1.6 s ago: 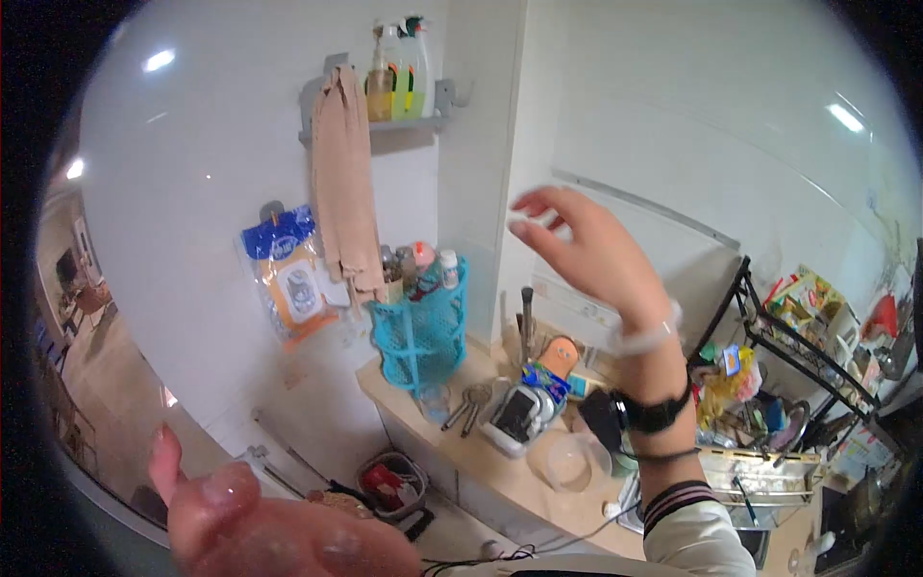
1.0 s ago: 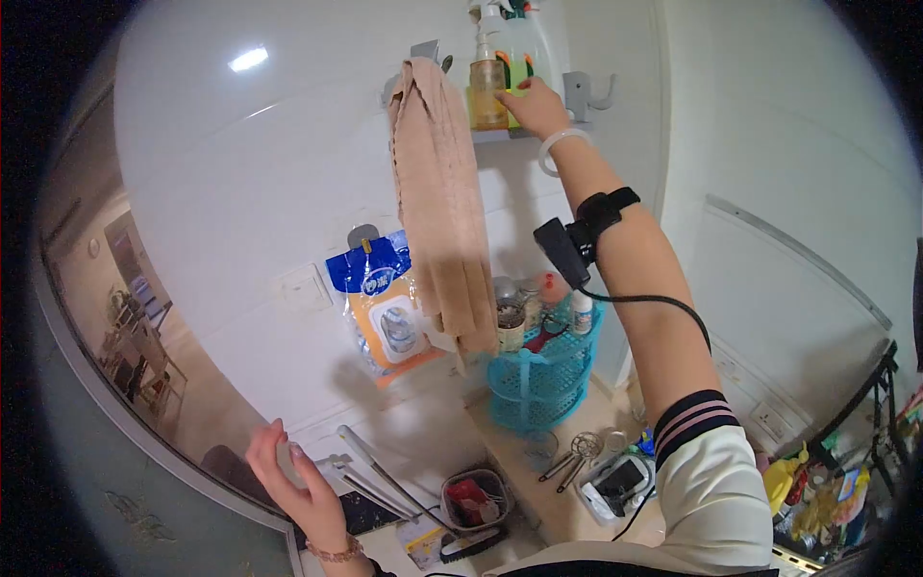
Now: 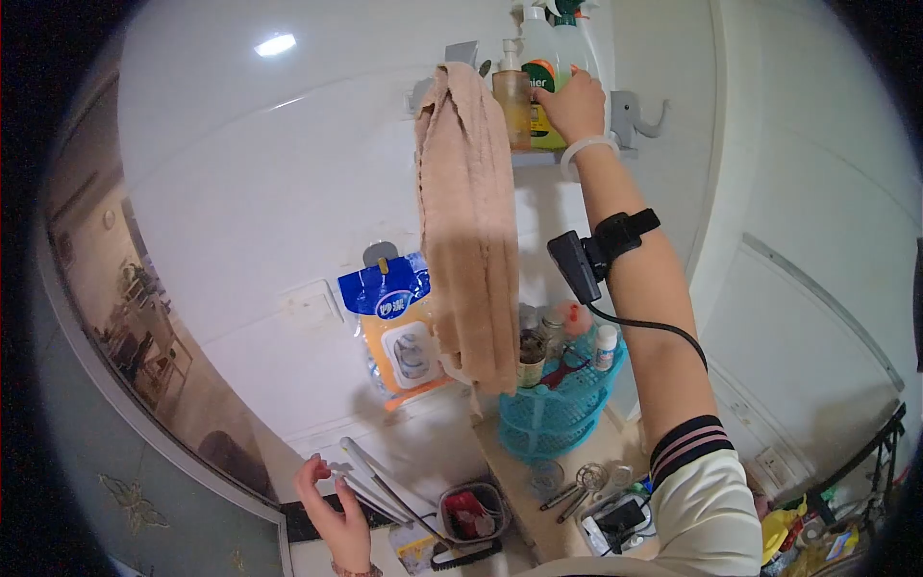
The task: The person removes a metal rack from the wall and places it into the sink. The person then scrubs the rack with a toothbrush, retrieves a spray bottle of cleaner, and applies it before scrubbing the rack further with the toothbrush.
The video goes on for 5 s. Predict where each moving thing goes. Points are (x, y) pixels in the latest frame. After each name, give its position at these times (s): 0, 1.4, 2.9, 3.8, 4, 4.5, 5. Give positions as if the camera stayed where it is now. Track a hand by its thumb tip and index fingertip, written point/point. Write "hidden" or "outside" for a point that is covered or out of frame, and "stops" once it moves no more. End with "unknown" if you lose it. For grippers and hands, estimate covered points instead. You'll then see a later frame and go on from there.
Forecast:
white spray bottle of yellow-green cleaner: (545, 87) outside outside outside hidden hidden hidden
left hand: (338, 485)/(317, 461) outside unknown

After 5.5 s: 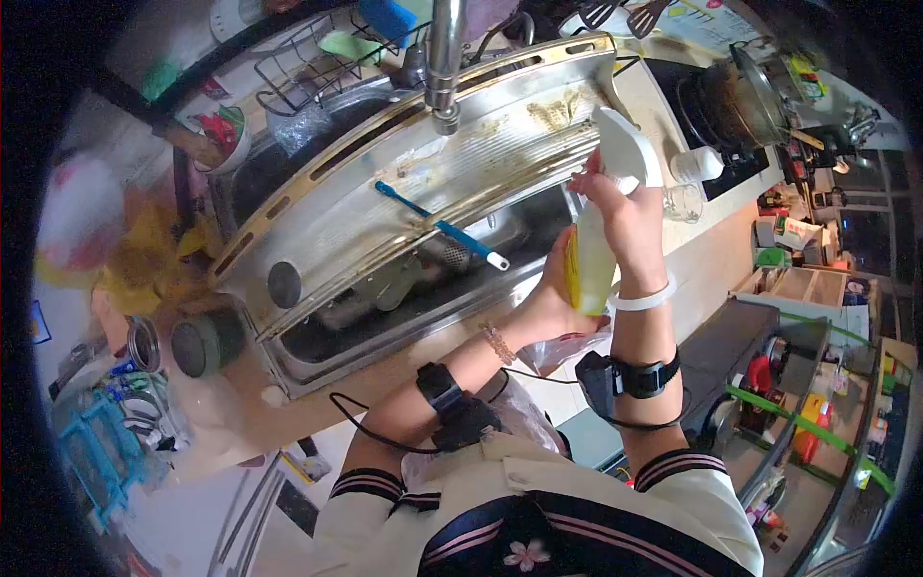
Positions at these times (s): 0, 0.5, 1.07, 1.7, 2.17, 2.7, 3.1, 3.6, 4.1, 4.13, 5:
white spray bottle of yellow-green cleaner: (594, 245) (624, 246) (425, 326) (347, 407) (436, 394) (527, 364) (553, 303) (594, 281) (588, 305) (579, 311) (390, 421)
left hand: (614, 322)/(575, 222) (641, 329)/(597, 234) (487, 380)/(439, 299) (419, 430)/(362, 368) (478, 446)/(438, 372) (531, 428)/(521, 347) (571, 356)/(543, 312) (608, 333)/(591, 294) (604, 356)/(588, 311) (599, 363)/(582, 318) (436, 439)/(418, 405)
right hand: (589, 178)/(587, 157) (616, 181)/(615, 154) (345, 275)/(352, 253) (276, 366)/(278, 346) (400, 352)/(402, 336) (539, 306)/(541, 289) (536, 246)/(531, 236) (584, 221)/(581, 218) (572, 239)/(568, 230) (559, 248)/(555, 239) (336, 379)/(352, 359)

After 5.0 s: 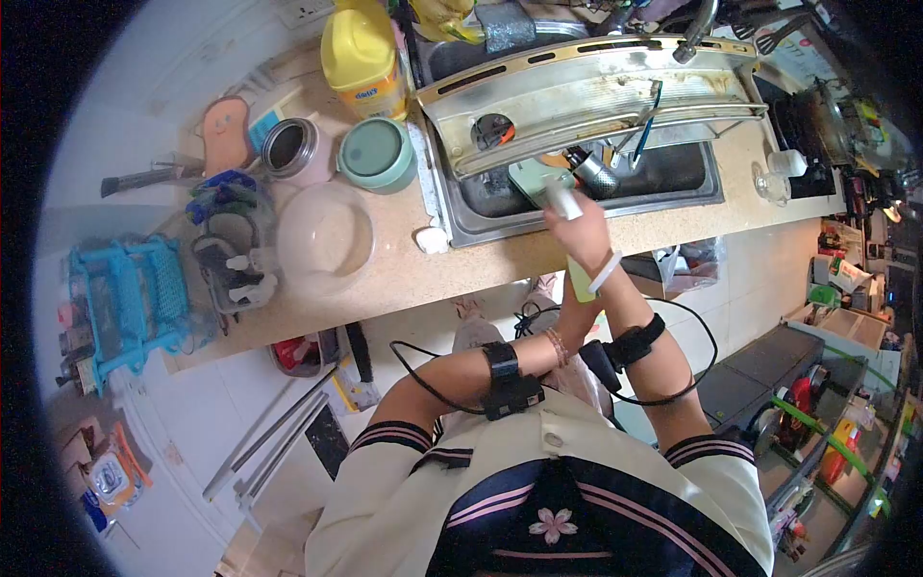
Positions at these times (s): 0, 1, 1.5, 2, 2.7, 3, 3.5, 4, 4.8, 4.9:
left hand: (622, 293)/(602, 264) (236, 374)/(187, 344) unknown

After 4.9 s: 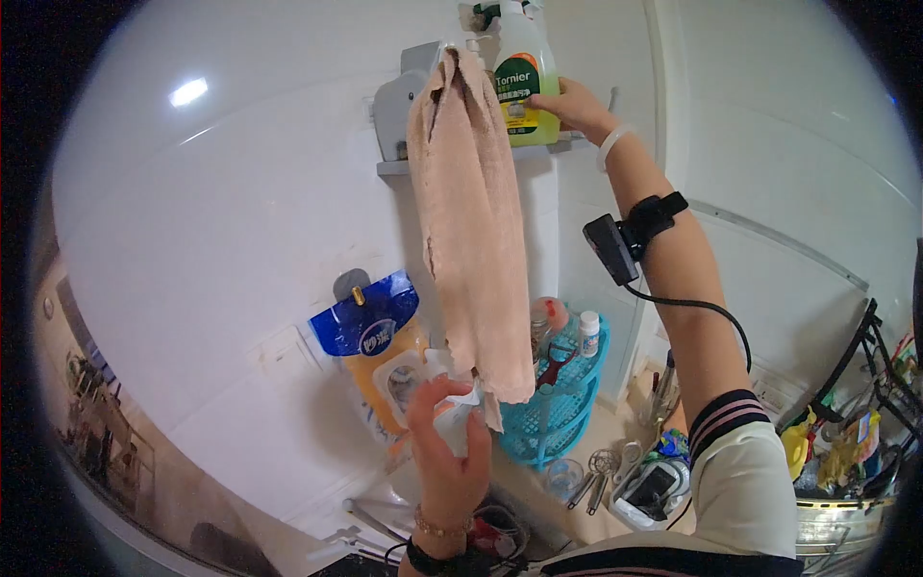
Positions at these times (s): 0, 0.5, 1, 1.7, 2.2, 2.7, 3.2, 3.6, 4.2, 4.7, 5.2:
white spray bottle of yellow-green cleaner: (524, 79) (636, 149) (665, 306) (507, 67) (683, 157) hidden hidden hidden hidden hidden hidden
left hand: (473, 416)/(448, 390) (597, 319)/(542, 256) (589, 303)/(578, 255) (494, 366)/(476, 326) (645, 552)/outside unknown
right hand: (525, 98)/(529, 95) (603, 216)/(637, 174) (602, 344)/(619, 283) (505, 102)/(530, 91) (647, 246)/(653, 209) unknown

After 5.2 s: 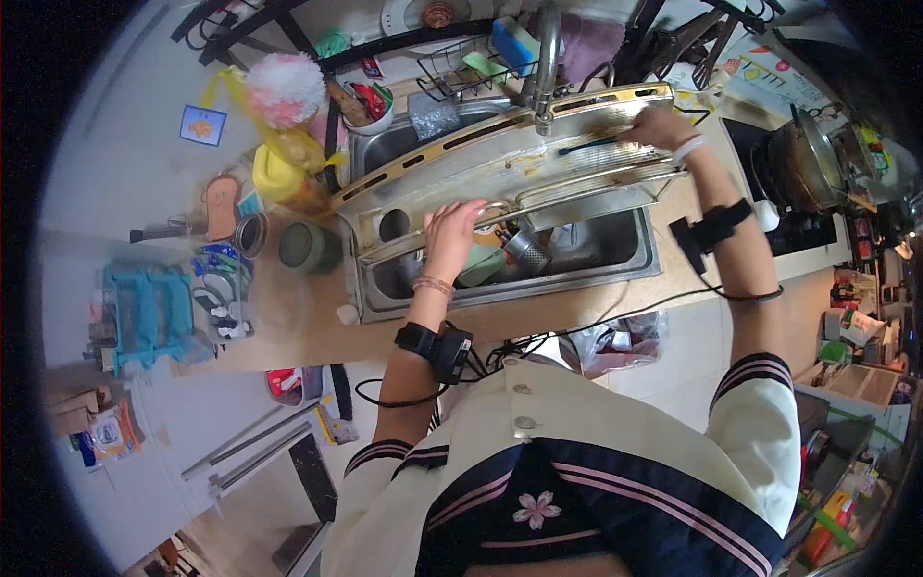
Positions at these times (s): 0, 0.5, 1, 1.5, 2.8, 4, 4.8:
blue toothbrush: (598, 143) (585, 144) (543, 155) (693, 149) (696, 144) (661, 127) (590, 134)
long stained metal rack: (505, 167) (492, 174) (490, 169) (505, 168) (528, 162) (510, 163) (513, 161)
right hand: (622, 137)/(641, 138) (605, 141)/(621, 140) (571, 153)/(592, 147) (699, 150)/(720, 168) (723, 151)/(725, 153) (658, 141)/(657, 153) (608, 146)/(611, 167)

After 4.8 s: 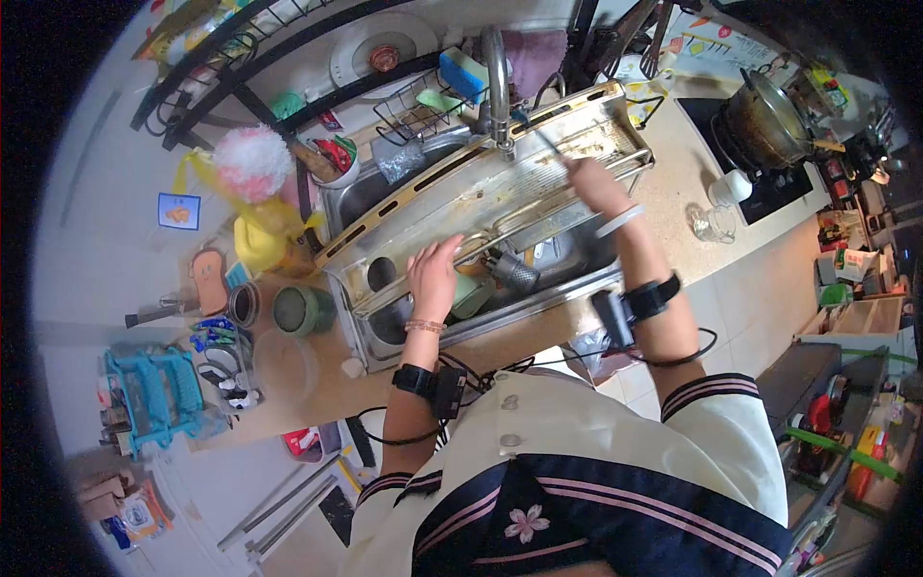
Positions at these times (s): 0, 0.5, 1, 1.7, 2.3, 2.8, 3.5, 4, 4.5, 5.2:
blue toothbrush: (552, 149) (564, 159) (590, 130) (619, 136) (623, 132) (408, 238) (372, 270) (409, 244) (612, 117) (681, 154)
long stained metal rack: (483, 190) (480, 191) (480, 190) (481, 188) (473, 196) (446, 215) (423, 225) (443, 219) (475, 205) (502, 185)
left hand: (450, 253)/(460, 237) (452, 252)/(458, 237) (453, 251)/(460, 238) (451, 253)/(459, 237) (450, 254)/(449, 244) (349, 316)/(340, 312) (347, 315)/(345, 309) (359, 324)/(349, 314) (366, 333)/(358, 319) (421, 166)/(423, 162)
right hand: (571, 156)/(579, 175) (575, 162)/(586, 177) (589, 153)/(591, 174) (607, 143)/(612, 162) (643, 153)/(640, 173) (424, 233)/(436, 226) (380, 265)/(394, 255) (431, 242)/(440, 238) (646, 116)/(634, 105) (682, 190)/(675, 177)

